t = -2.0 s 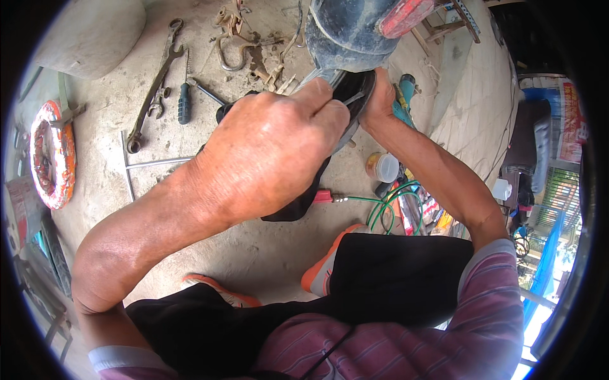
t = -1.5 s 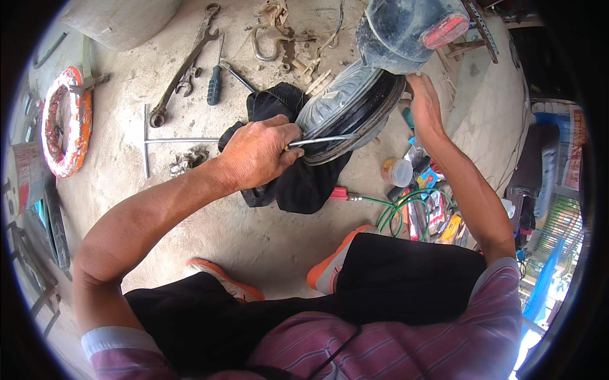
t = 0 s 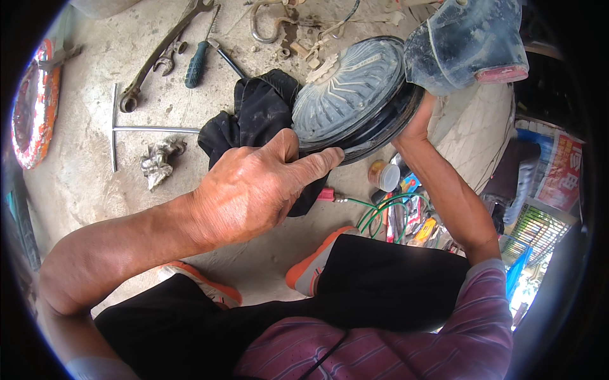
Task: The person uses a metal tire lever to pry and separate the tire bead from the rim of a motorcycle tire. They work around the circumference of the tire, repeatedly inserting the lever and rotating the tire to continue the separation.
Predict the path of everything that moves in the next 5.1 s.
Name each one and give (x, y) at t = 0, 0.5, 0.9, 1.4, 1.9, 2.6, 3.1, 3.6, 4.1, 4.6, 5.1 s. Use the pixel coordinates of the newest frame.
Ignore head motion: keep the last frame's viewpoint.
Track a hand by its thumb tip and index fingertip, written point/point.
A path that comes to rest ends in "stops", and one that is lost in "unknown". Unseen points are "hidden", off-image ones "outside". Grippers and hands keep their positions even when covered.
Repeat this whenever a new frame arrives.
grey hub-motor wheel with black rim: (360, 99) (360, 95) (355, 95) (354, 94) (359, 83) (360, 83) (348, 96) (358, 86) (353, 95) (356, 85) (367, 75)
flat screwdriver with yellow-black handle: (348, 151) (370, 148) (364, 149) (379, 128) (404, 109) (404, 112) (383, 131) (405, 108) (401, 118) (401, 106) (410, 99)
left hand: (288, 187)/(333, 150) (328, 205)/(353, 149) (317, 200)/(352, 150) (328, 185)/(362, 136) (350, 157)/(375, 116) (349, 156)/(379, 117) (329, 183)/(371, 135) (345, 160)/(385, 116) (357, 158)/(388, 117) (360, 148)/(386, 111) (367, 140)/(380, 116)
right hand: (435, 73)/(397, 53) (427, 71)/(392, 55) (428, 71)/(392, 52) (424, 74)/(398, 60) (420, 75)/(396, 61) (411, 75)/(391, 65) (412, 73)/(387, 65) (410, 78)/(388, 67) (410, 80)/(387, 67) (412, 82)/(388, 71) (411, 83)/(389, 73)

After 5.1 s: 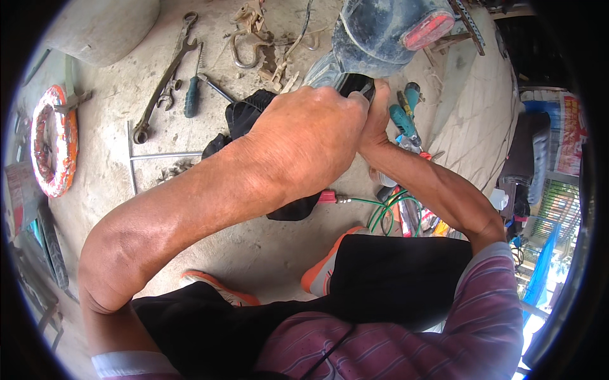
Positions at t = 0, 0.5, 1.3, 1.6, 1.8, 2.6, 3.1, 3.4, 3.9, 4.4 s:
grey hub-motor wheel with black rim: (335, 79) (325, 102) (326, 103) (328, 99) (329, 99) (327, 95) (328, 101) (330, 94) (328, 96) (328, 102)
flat screwdriver with yellow-black handle: (364, 90) (340, 131) (338, 135) (347, 123) (343, 127) (357, 103) (350, 122) (357, 104) (352, 106) (337, 125)
left hand: (329, 136)/(342, 113) (298, 180)/(327, 135) (298, 182)/(329, 137) (306, 178)/(333, 130) (311, 187)/(330, 132) (321, 157)/(339, 111) (316, 160)/(340, 120) (324, 149)/(344, 110) (316, 161)/(337, 111) (294, 173)/(316, 135)
right hand: (377, 76)/(356, 71) (380, 72)/(361, 66) (383, 67)/(362, 61) (384, 65)/(362, 60) (387, 64)/(362, 59) (379, 68)/(357, 63) (380, 72)/(361, 67) (378, 74)/(358, 68) (378, 68)/(358, 64) (383, 68)/(362, 62)

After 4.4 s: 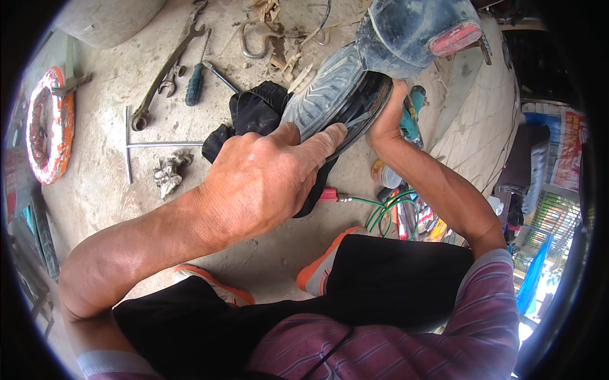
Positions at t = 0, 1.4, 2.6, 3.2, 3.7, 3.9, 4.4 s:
grey hub-motor wheel with black rim: (338, 99) (346, 85) (347, 75) (342, 83) (349, 70) (345, 79) (346, 63)
flat screwdriver with yellow-black handle: (352, 123) (375, 102) (377, 90) (369, 96) (378, 85) (373, 92) hidden
left hand: (304, 169)/(330, 131) (336, 130)/(349, 108) (335, 132)/(345, 112) (336, 133)/(343, 116) (348, 118)/(359, 94) (338, 132)/(352, 105) (364, 119)/(365, 106)
right hand: (396, 69)/(374, 62) (394, 76)/(373, 70) (394, 69)/(370, 62) (393, 72)/(372, 65) (391, 70)/(371, 62) (392, 70)/(373, 62) (383, 71)/(364, 66)

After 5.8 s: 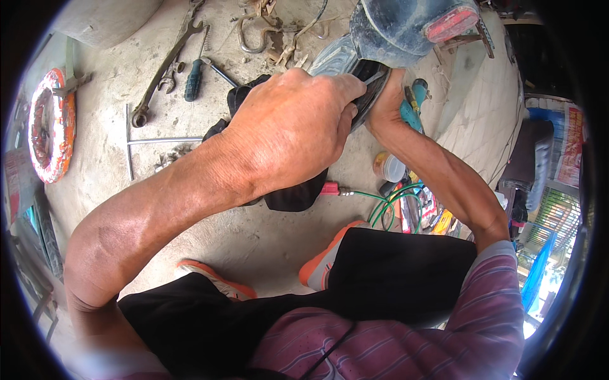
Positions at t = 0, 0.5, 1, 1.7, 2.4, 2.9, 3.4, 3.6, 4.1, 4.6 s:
grey hub-motor wheel with black rim: (352, 68) (341, 82) (351, 68) (354, 63) (350, 76) (355, 59) (349, 66) (337, 86) (342, 90) (334, 93)
flat screwdriver with yellow-black handle: (369, 81) (358, 100) (374, 78) (376, 74) (367, 92) (378, 72) (371, 84) (336, 127) (279, 157) (273, 160)
left hand: (340, 112)/(347, 91) (331, 136)/(338, 111) (336, 111)/(344, 100) (345, 108)/(350, 89) (326, 126)/(336, 113) (338, 111)/(347, 96) (337, 131)/(355, 100) (294, 175)/(323, 129) (240, 199)/(260, 161) (243, 180)/(250, 162)
right hand: (395, 59)/(373, 54) (398, 56)/(375, 48) (394, 60)/(371, 56) (395, 61)/(372, 55) (393, 64)/(373, 60) (396, 64)/(373, 57) (394, 61)/(378, 51) (397, 59)/(374, 48) (401, 57)/(387, 51) (380, 111)/(380, 115)

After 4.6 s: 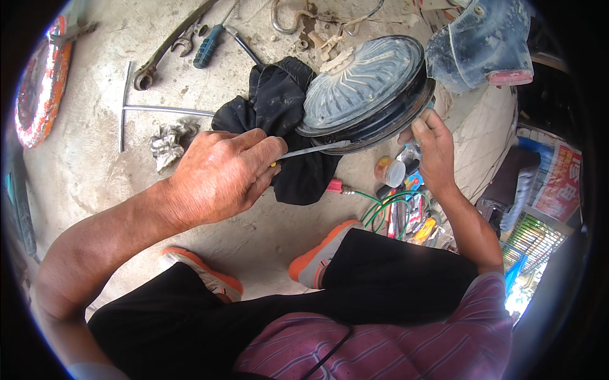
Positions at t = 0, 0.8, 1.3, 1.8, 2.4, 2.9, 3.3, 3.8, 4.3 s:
grey hub-motor wheel with black rim: (367, 94) (368, 90) (374, 83) (376, 85) (372, 83) (366, 85) (370, 79) (368, 85) (387, 59)
flat screwdriver with yellow-black handle: (303, 152) (289, 171) (293, 173) (306, 170) (380, 132) (366, 143) (410, 106) (410, 119) (428, 86)
left hand: (265, 168)/(277, 150) (257, 185)/(260, 170) (260, 185)/(262, 173) (269, 190)/(292, 163) (320, 164)/(366, 135) (312, 184)/(347, 145) (369, 144)/(389, 113) (363, 161)/(389, 123) (388, 115)/(399, 98)
right hand: (411, 122)/(405, 125) (382, 136)/(378, 150) (410, 118)/(405, 135) (414, 121)/(400, 124) (413, 126)/(401, 134) (427, 53)/(418, 49) (429, 57)/(410, 48) (430, 63)/(406, 54) (430, 64)/(405, 52)

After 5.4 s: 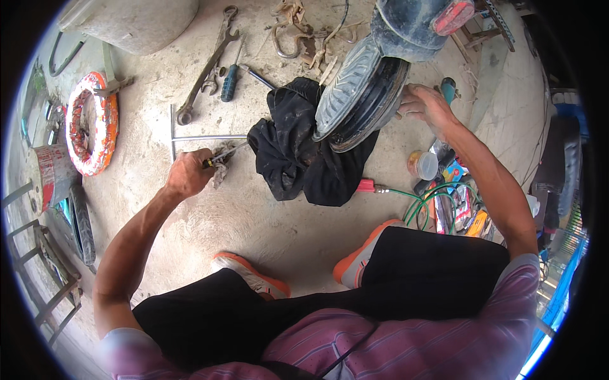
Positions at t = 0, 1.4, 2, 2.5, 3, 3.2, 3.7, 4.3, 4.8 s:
grey hub-motor wheel with black rim: (360, 95) (359, 93) (356, 95) (350, 103) (355, 101) (371, 92) (366, 94) (367, 83) (363, 83)
flat screwdriver with yellow-black handle: (221, 156) (368, 110) (381, 99) (366, 118) (370, 122) (396, 75) (394, 82) (389, 89) (385, 94)
crumpled dirty white rag: (222, 163) (383, 105) (391, 93) (376, 109) (381, 112) (401, 73) (400, 77) (402, 81) (399, 86)
left hand: (215, 170)/(209, 166) (327, 135)/(354, 112) (345, 128)/(368, 101) (326, 158)/(362, 119) (328, 154)/(359, 125) (356, 101)/(385, 77) (358, 111)/(383, 85) (352, 129)/(379, 93) (344, 144)/(373, 100)
right hand: (413, 85)/(400, 89) (427, 59)/(415, 52) (396, 47)/(384, 39) (391, 58)/(384, 50) (400, 60)/(389, 54) (393, 68)/(394, 59) (389, 66)/(389, 61) (413, 44)/(398, 42) (414, 38)/(402, 40)

